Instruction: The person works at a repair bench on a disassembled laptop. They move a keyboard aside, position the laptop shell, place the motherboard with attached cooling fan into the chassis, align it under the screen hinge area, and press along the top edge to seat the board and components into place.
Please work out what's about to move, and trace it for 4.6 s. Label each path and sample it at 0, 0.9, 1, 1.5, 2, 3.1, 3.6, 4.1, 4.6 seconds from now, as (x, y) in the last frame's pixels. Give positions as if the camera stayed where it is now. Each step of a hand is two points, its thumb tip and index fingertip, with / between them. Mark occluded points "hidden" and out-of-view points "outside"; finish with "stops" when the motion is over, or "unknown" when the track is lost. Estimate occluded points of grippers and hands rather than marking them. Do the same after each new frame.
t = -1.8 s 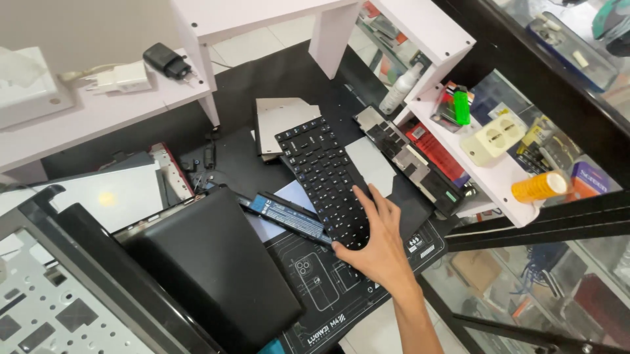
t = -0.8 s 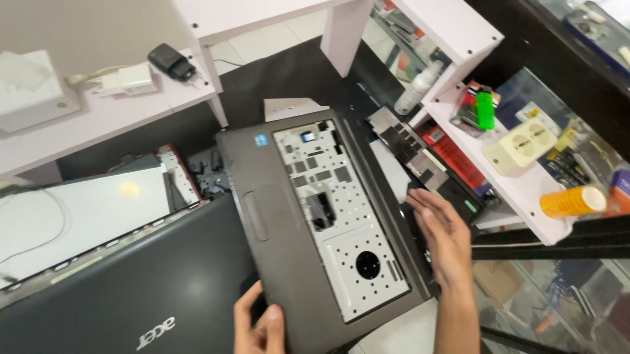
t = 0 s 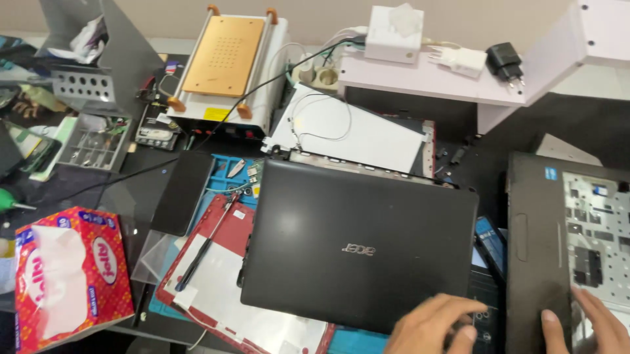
grey laptop with exposed metal keyboard tray: (576, 251) (549, 235) stops
black Acer laptop shell with screen: (358, 248) (406, 250) (394, 248) (359, 248) (356, 241) (365, 199) (378, 197) (410, 206) (397, 199)
red laptop cover with silver foil: (222, 280) (222, 280) (222, 280) (222, 280) (222, 280) (222, 280) (237, 307) (235, 293) (227, 278)
left hand: (466, 326)/(468, 298) (273, 228)/(273, 211) (247, 210)/(246, 194) (209, 206)/(206, 199) (212, 198)/(208, 200) (257, 247)/(233, 201) outside/(298, 342) outside/(252, 302) (236, 347)/outside
right hand: (551, 314)/(579, 302) (473, 272)/(512, 255) (459, 267)/(497, 248) (424, 260)/(457, 231) (349, 296)/(347, 264) (435, 259)/(419, 227) (432, 255)/(423, 215) (439, 265)/(427, 228) (427, 258)/(406, 223)

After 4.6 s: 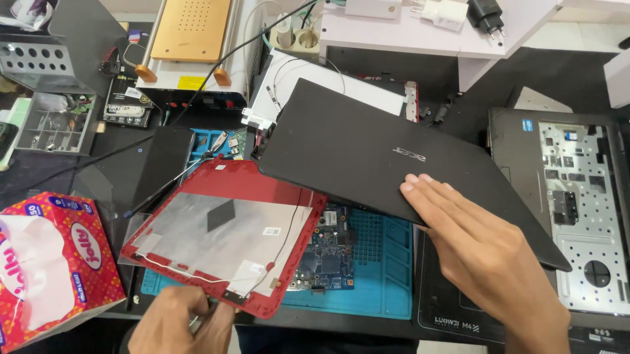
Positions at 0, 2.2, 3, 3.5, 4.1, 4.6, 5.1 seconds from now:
black Acer laptop shell with screen: (404, 159) (391, 186) (380, 205) (380, 216) (375, 218) (376, 208) (382, 201)
red laptop cover with silver foil: (226, 231) (250, 174) stops
blue motherboard with cooling fan: (325, 256) (278, 323) (191, 200) (184, 208) stops
left hand: (232, 296)/(204, 302) (135, 350)/(150, 335) (199, 251)/(156, 224) (285, 277)/(255, 229) (283, 288)/(266, 246) (279, 268)/(257, 222) (281, 253)/(247, 217)
right hand: (432, 227)/(410, 185) (408, 264)/(383, 230) (387, 286)/(362, 252) (421, 264)/(481, 209) (424, 254)/(479, 207) (436, 255)/(479, 212) (420, 290)/(420, 245)

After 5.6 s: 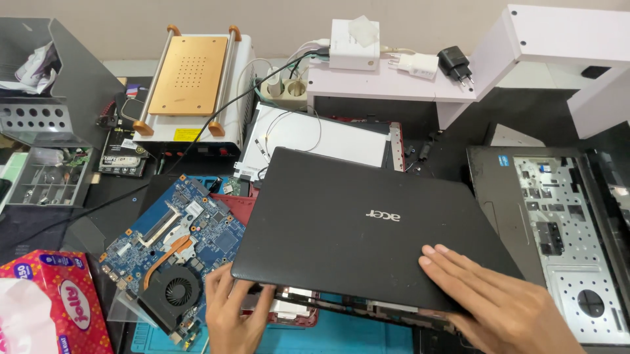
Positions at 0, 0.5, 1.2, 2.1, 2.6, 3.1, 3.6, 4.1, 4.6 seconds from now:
black Acer laptop shell with screen: (372, 231) (365, 222) (363, 212) (367, 188) (365, 187) (362, 186) (359, 191) (363, 185) (363, 185)
left hand: (270, 286)/(260, 270) (275, 284)/(268, 272) (282, 290)/(274, 278) (280, 291)/(275, 281) (280, 290)/(274, 278) (281, 290)/(273, 279) (278, 297)/(271, 282) (197, 301)/(146, 278) (193, 305)/(148, 278)
right hand: (444, 313)/(429, 261) (468, 242)/(447, 191) (469, 163)/(471, 147) (462, 85)/(470, 74) (451, 74)/(460, 64) (460, 81)/(471, 67) (456, 92)/(466, 83) (459, 93)/(468, 76) (467, 96)/(475, 82)

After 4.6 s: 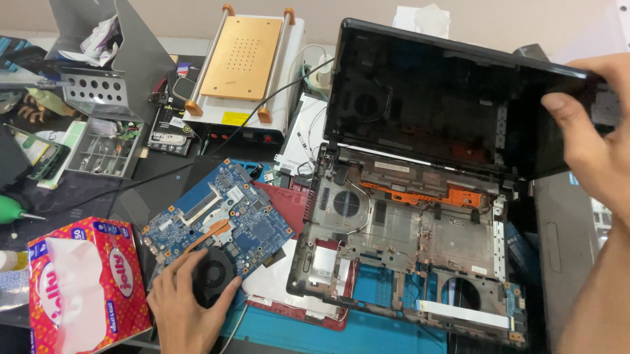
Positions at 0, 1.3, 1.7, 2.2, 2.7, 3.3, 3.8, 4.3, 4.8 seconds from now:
black Acer laptop shell with screen: (421, 189) (433, 175) (433, 173) (439, 173) stops
blue motherboard with cooling fan: (215, 236) (394, 264) (387, 255) (386, 254) (379, 251) (380, 246) stops
left hand: (236, 284)/(199, 252) (377, 320)/(359, 268) (373, 312)/(354, 259) (369, 309)/(353, 255) (361, 302)/(352, 255) (361, 296)/(356, 250) (356, 294)/(352, 239) (340, 175)/(344, 160) (335, 168)/(340, 152)
right hand: (562, 107)/(575, 91) (551, 128)/(573, 100) (551, 128)/(571, 99) (555, 134)/(578, 94) (542, 132)/(579, 82) (534, 140)/(575, 82) (536, 136)/(578, 87) stops

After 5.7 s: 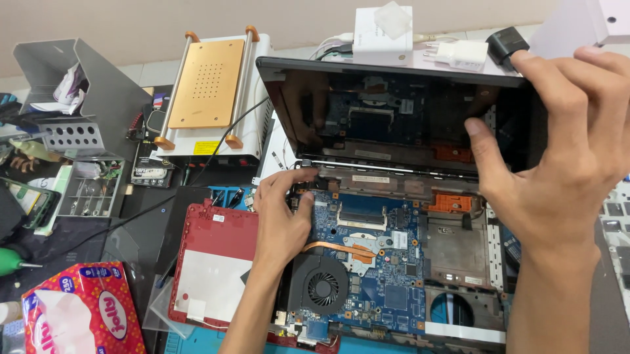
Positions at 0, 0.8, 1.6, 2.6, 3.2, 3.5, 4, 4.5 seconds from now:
left hand: (310, 197)/(314, 175) (311, 180)/(313, 173) (346, 327)/(339, 255) (332, 323)/(324, 263) (330, 321)/(317, 272) (329, 322)/(311, 272) (337, 320)/(315, 276) (333, 311)/(306, 273)

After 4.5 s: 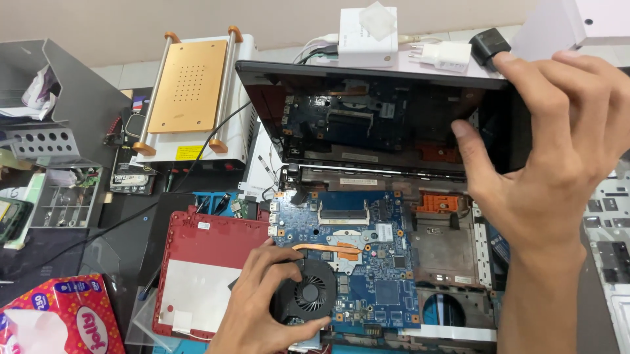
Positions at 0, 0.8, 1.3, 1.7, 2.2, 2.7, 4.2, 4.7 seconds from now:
black Acer laptop shell with screen: (384, 187) (385, 189) (384, 191) (385, 190) (383, 190) (382, 190) (394, 190) (397, 189)
left hand: (323, 317)/(294, 280) (329, 321)/(298, 283) (330, 319)/(302, 280) (331, 316)/(298, 274) (329, 313)/(295, 271) (330, 313)/(298, 275) (326, 316)/(312, 262) (327, 318)/(316, 257)
right hand: (484, 139)/(508, 93) (486, 138)/(514, 91) (488, 138)/(514, 92) (489, 138)/(514, 93) (487, 138)/(513, 95) (486, 139)/(510, 94) (479, 140)/(508, 76) (473, 138)/(502, 76)

